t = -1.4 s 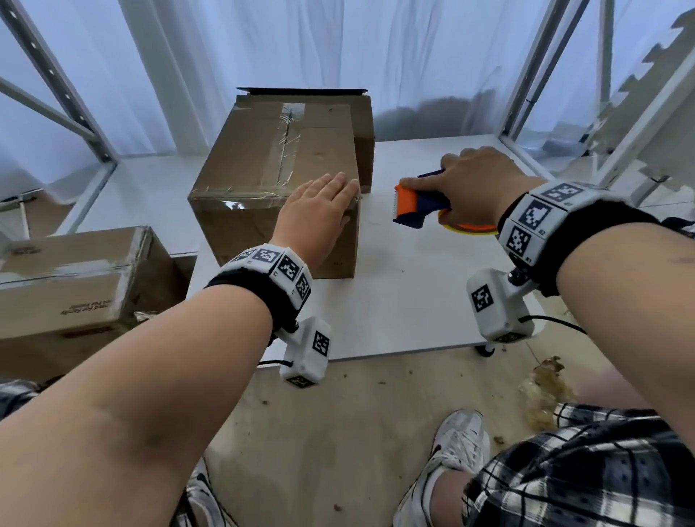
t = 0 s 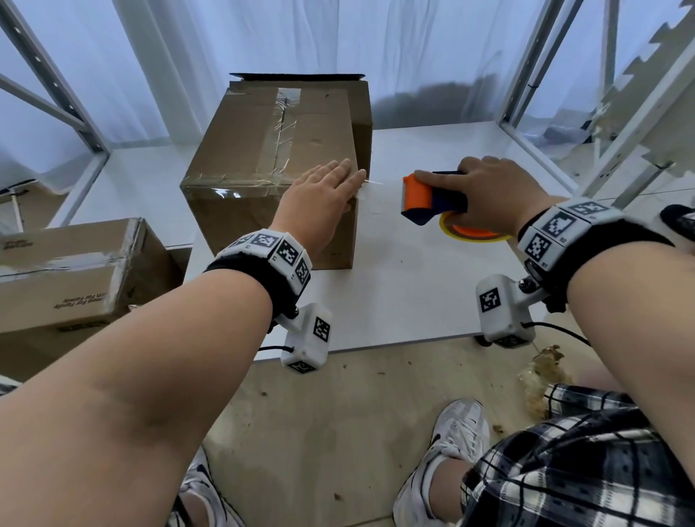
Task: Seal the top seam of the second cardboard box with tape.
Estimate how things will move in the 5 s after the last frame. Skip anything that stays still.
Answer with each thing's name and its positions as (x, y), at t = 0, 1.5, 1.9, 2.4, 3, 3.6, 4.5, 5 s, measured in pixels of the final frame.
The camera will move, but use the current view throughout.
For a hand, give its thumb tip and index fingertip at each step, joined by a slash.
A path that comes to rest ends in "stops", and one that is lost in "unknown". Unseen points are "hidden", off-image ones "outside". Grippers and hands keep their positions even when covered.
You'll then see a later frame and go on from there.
orange and blue tape dispenser: (454, 204) (456, 204) (426, 228) (415, 248) stops
left hand: (346, 195)/(362, 161) (339, 195)/(359, 160) (340, 200)/(359, 160) (344, 199)/(358, 155) (235, 169)/(245, 169) (231, 206)/(233, 172) (235, 186)/(241, 164) (282, 179)/(287, 159)
right hand: (445, 211)/(417, 166) (422, 217)/(408, 206) (418, 205)/(438, 208) (411, 205)/(422, 182) (272, 167)/(259, 164) (238, 193)/(240, 176) (264, 189)/(243, 166) (337, 147)/(317, 131)

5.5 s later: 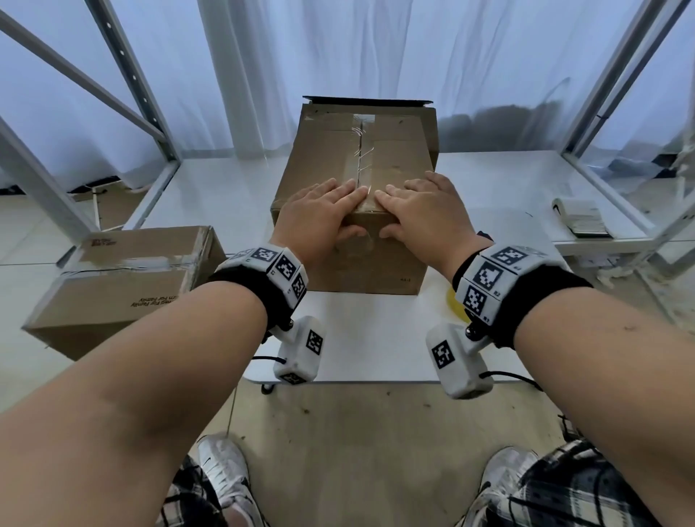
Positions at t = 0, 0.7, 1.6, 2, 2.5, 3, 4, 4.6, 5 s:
left hand: (366, 226)/(366, 182) (403, 230)/(406, 185) (426, 214)/(438, 192) (426, 213)/(438, 191) (426, 248)/(433, 194) (406, 239)/(414, 192) (420, 248)/(403, 212) (352, 229)/(343, 180) (365, 230)/(362, 188)
right hand: (378, 225)/(374, 188) (456, 174)/(448, 161) (455, 183)/(443, 207) (453, 196)/(443, 210) (451, 221)/(438, 218) (440, 223)/(439, 210) (425, 222)/(435, 209) (405, 209)/(422, 206) (424, 191)/(424, 210)

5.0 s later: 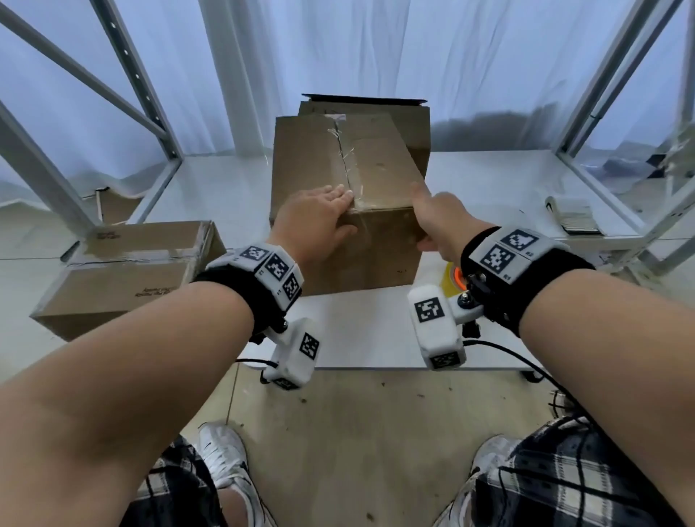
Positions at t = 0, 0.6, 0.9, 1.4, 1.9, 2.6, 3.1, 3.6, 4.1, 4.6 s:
taped brown cardboard box: (345, 199) (323, 198) (320, 203) (317, 200) (317, 208) (343, 204) (354, 213) (370, 204) (384, 196) (384, 196)
orange and blue tape dispenser: (455, 279) (455, 279) (455, 279) (455, 279) (455, 279) (455, 279) (455, 279) (455, 279) (476, 277) (479, 286)
left hand: (358, 222)/(356, 182) (350, 236)/(354, 188) (373, 223)/(374, 188) (365, 211)/(370, 191) (334, 226)/(327, 180) (311, 231)/(295, 189) (287, 222)/(304, 206) (355, 217)/(351, 189) (380, 221)/(366, 192) (375, 226)/(372, 188)
right hand: (415, 185)/(416, 203) (373, 189)/(364, 206) (387, 184)/(391, 200) (386, 173)/(380, 194) (399, 173)/(404, 165) (394, 193)/(380, 183) (317, 248)/(336, 204) (446, 224)/(415, 190) (482, 267)/(499, 250) (474, 275)/(505, 269)

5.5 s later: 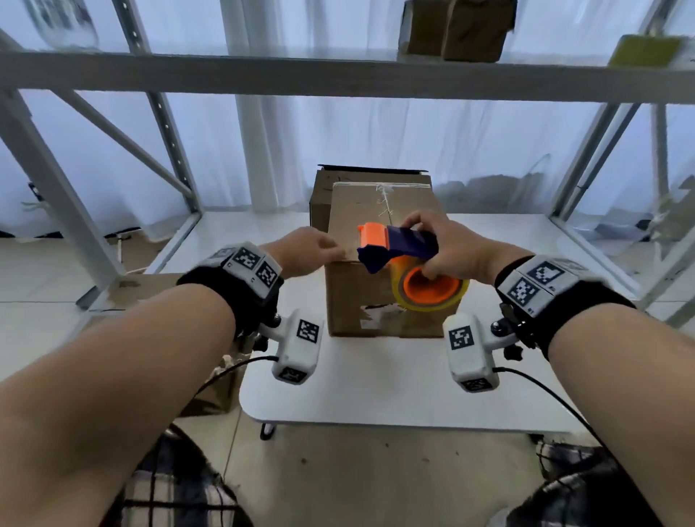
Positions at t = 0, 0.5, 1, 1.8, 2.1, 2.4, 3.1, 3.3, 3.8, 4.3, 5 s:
orange and blue tape dispenser: (415, 267) (413, 281) (413, 278) (411, 278) (411, 282) (403, 283) (389, 293) (385, 299) (384, 305) (399, 291) (411, 263)
left hand: (344, 245)/(344, 252) (345, 251)/(345, 273) (357, 266)/(358, 277) (337, 257)/(343, 266) (350, 256)/(347, 266) (357, 245)/(354, 252) (370, 231)/(366, 238) (373, 233)/(370, 240) (365, 231)/(363, 240) (327, 243)/(326, 253) (314, 247)/(300, 269)
right hand: (421, 278)/(401, 231) (425, 284)/(399, 246) (426, 283)/(403, 243) (414, 297)/(403, 249) (410, 302)/(401, 256) (408, 307)/(397, 255) (397, 315)/(387, 261) (392, 323)/(380, 268) (385, 331)/(374, 272) (387, 298)/(391, 257) (397, 258)/(367, 228)

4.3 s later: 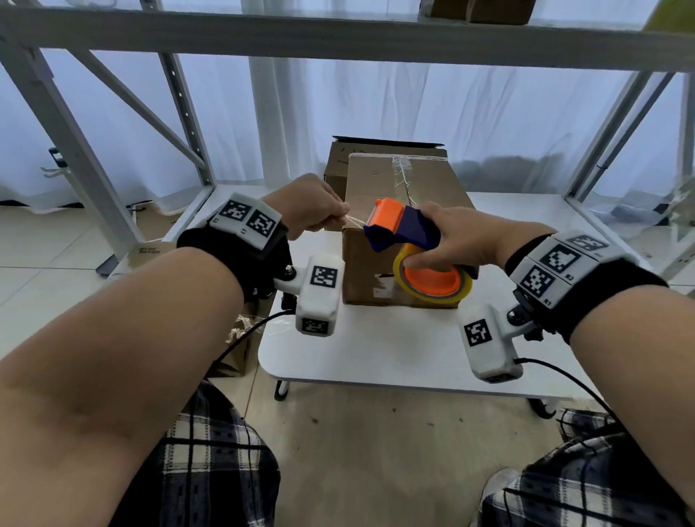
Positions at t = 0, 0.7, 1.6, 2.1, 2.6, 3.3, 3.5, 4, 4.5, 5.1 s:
orange and blue tape dispenser: (419, 252) (431, 225) (423, 215) (408, 217) (411, 219) stops
left hand: (348, 206)/(346, 216) (334, 212)/(319, 232) (322, 210)/(308, 222) (312, 218)/(302, 230) (321, 232)/(312, 244) (332, 256)/(318, 261) (322, 229)/(337, 227) (333, 252)/(353, 227) (339, 240)/(346, 206) (353, 239)/(354, 213)
right hand: (405, 261)/(409, 223) (416, 223)/(387, 193) (400, 220)/(375, 195) (391, 221)/(361, 201) (396, 226)/(365, 202) (393, 223)/(365, 202) (397, 225)/(367, 201) (398, 226)/(369, 203) stops

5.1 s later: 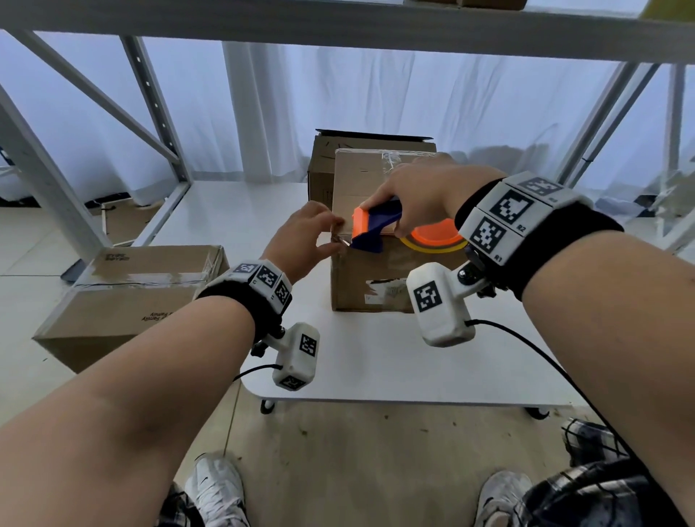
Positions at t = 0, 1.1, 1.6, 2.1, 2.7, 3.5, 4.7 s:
taped brown cardboard box: (395, 230) (395, 230) (399, 230) (398, 230) (394, 227) (382, 231) (381, 231)
orange and blue tape dispenser: (408, 226) (423, 225) (420, 210) (441, 225) (437, 225) (453, 229) (462, 231)
left hand: (341, 245)/(342, 217) (337, 240)/(341, 204) (343, 247)/(353, 210) (347, 240)/(355, 205) (357, 235)/(364, 210) (363, 246)/(367, 216) (363, 245)/(367, 212)
right hand: (396, 232)/(358, 207) (411, 226)/(371, 202) (405, 212)/(364, 187) (423, 229)/(393, 201) (417, 227)/(387, 202) (429, 233)/(402, 203) (451, 234)/(414, 206)

